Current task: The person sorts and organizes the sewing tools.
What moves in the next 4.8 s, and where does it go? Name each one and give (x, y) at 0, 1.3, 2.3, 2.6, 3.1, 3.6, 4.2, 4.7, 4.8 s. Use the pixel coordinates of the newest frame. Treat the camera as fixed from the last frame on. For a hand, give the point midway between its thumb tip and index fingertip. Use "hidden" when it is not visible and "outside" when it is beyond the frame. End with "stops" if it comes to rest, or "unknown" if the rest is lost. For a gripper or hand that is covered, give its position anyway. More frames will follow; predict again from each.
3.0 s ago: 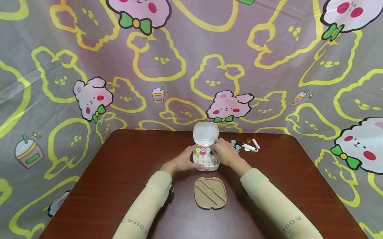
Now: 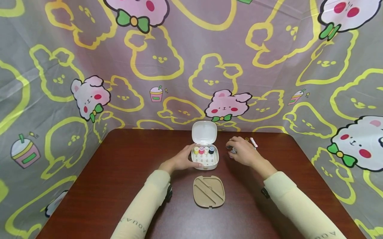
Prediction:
purple thread spool: hidden (233, 154) (233, 154) (232, 155) (231, 155) (227, 154) (223, 150) (219, 148) (218, 148)
right hand: (227, 150) (240, 150) (235, 155) (233, 155) (230, 155) (227, 153) (224, 149) (219, 148) (218, 147)

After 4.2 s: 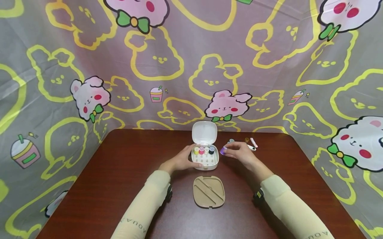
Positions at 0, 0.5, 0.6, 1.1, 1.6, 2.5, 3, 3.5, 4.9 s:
purple thread spool: (223, 151) (220, 149) (218, 148) (214, 148) (209, 149) (204, 151) (203, 151) (201, 153) (199, 154)
right hand: (224, 149) (219, 148) (218, 148) (213, 147) (209, 149) (204, 150) (202, 151) (201, 152) (199, 156)

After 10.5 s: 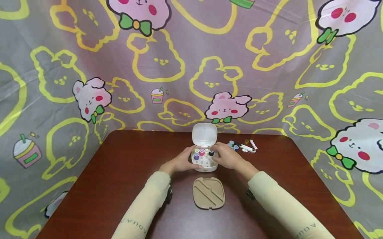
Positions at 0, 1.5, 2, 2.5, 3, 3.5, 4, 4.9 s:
right hand: (210, 155) (235, 152) (237, 152) (235, 152) (233, 150) (234, 151) (231, 151) (224, 154)

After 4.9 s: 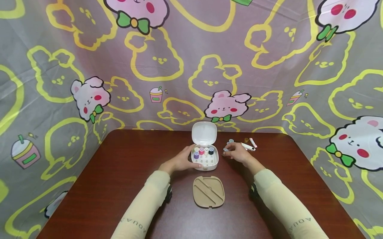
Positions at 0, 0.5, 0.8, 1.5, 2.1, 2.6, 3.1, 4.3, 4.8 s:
brown thread spool: (226, 152) (225, 152) (224, 152) (220, 151) (215, 150) (211, 150) (208, 151) (204, 153) (204, 154)
right hand: (224, 152) (226, 150) (224, 149) (219, 149) (213, 149) (209, 149) (206, 151) (203, 153) (203, 155)

